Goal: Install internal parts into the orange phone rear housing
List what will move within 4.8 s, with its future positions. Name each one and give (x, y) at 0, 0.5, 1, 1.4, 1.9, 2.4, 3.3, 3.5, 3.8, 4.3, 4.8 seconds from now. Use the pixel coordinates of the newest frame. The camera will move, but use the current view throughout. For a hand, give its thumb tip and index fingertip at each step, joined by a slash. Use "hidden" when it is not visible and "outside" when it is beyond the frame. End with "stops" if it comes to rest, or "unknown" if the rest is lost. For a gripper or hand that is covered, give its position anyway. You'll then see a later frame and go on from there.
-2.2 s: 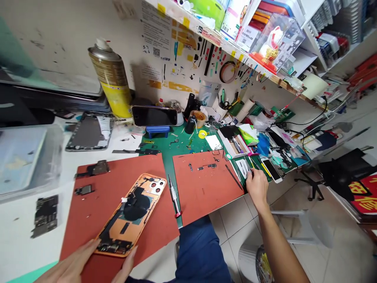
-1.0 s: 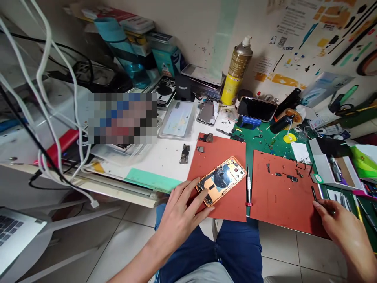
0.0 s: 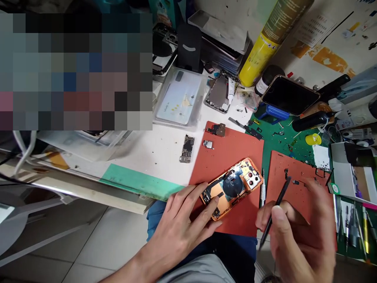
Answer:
black spudger stick: (275, 212) (255, 206) (242, 193) (238, 190) (237, 189) (273, 213) (250, 201) (250, 200) (249, 199) (248, 199) (252, 200)
right hand: (280, 209)/(291, 188) (235, 195)/(246, 195) (229, 191)/(237, 185) (230, 190)/(235, 186) (230, 190)/(235, 187) (254, 198)/(246, 188) (239, 199)/(233, 202) (239, 199)/(234, 201) (239, 198)/(233, 199) (237, 198)/(233, 201) (242, 199)/(236, 199)

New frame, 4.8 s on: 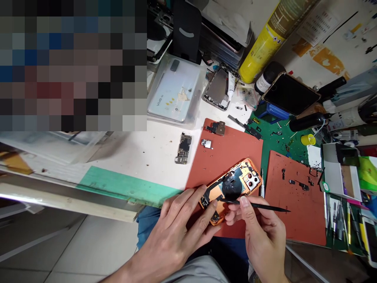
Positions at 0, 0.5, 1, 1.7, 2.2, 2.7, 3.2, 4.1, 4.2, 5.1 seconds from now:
black spudger stick: (257, 205) (261, 209) (277, 218) (282, 245) (244, 226) (248, 221) (250, 222) (241, 228) stops
left hand: (210, 219)/(216, 205) (212, 218)/(217, 204) (212, 217)/(214, 202) (207, 220)/(197, 180) (217, 219)/(208, 187) (220, 212)/(209, 192) (225, 212)/(211, 193) (217, 214)/(213, 197) stops
right hand: (244, 202)/(236, 203) (246, 205)/(239, 206) (269, 218)/(255, 221) (260, 239)/(254, 232) (233, 215)/(227, 206) (237, 213)/(230, 205) (236, 212)/(229, 204) (233, 216)/(228, 206) stops

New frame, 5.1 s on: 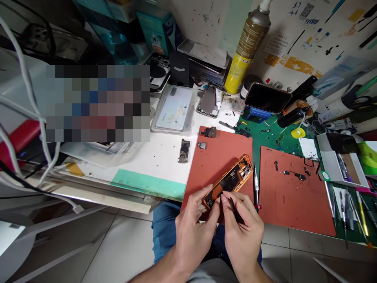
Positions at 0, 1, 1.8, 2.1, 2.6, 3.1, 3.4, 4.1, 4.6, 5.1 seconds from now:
black spudger stick: (233, 208) (238, 200) (237, 197) (237, 196) (236, 196) (234, 196) (234, 196) (234, 195) stops
right hand: (228, 201)/(221, 194) (228, 197)/(222, 196) (228, 194)/(222, 198) (229, 195)/(223, 198) (229, 194)/(224, 197) stops

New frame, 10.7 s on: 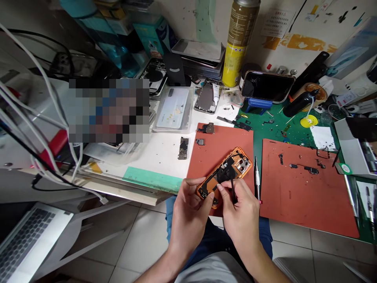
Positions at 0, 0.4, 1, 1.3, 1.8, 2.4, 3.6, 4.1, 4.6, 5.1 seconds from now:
orange phone rear housing: (224, 176) (224, 176) (224, 176) (224, 176) (224, 179) (227, 191) (229, 191) (228, 192) (230, 190) (231, 190)
black spudger stick: (233, 190) (232, 190) (231, 189) (233, 190) (244, 193) (259, 214) (264, 214) (262, 216) stops
left hand: (217, 191)/(205, 183) (217, 187)/(206, 182) (216, 186)/(205, 182) (217, 186)/(204, 183) (219, 186)/(206, 181) (223, 206)/(219, 193) (226, 210)/(220, 197) (227, 211)/(218, 199) (228, 206)/(219, 201) (226, 207)/(221, 201)
right hand: (224, 184)/(220, 190) (224, 185)/(220, 192) (224, 185)/(220, 192) (225, 184)/(222, 192) (230, 187)/(226, 194) (236, 209)/(228, 207) (238, 209)/(233, 214) (238, 210)/(234, 217) (237, 212)/(230, 212) (238, 211)/(230, 212)

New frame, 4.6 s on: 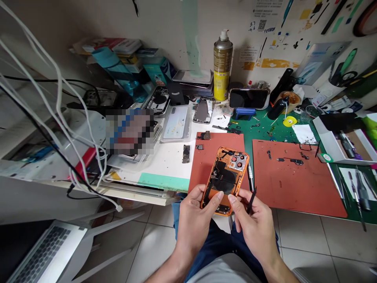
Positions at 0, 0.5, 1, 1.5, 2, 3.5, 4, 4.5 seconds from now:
orange phone rear housing: (225, 181) (227, 181) (267, 220) (261, 221) (230, 183) (226, 182) stops
black spudger stick: (252, 200) (252, 200) (245, 192) (259, 194) (268, 209) (265, 201) stops
left hand: (224, 192)/(218, 192) (223, 193)/(219, 191) (228, 239)/(240, 235) (227, 231)/(229, 245) (223, 195)/(217, 194) (222, 191)/(219, 188) (223, 197)/(220, 188) (222, 199)/(217, 188)
right hand: (231, 194)/(227, 200) (232, 195)/(228, 201) (258, 204)/(245, 196) (262, 200)/(248, 199) (242, 194)/(237, 197) (239, 189)/(232, 189) stops

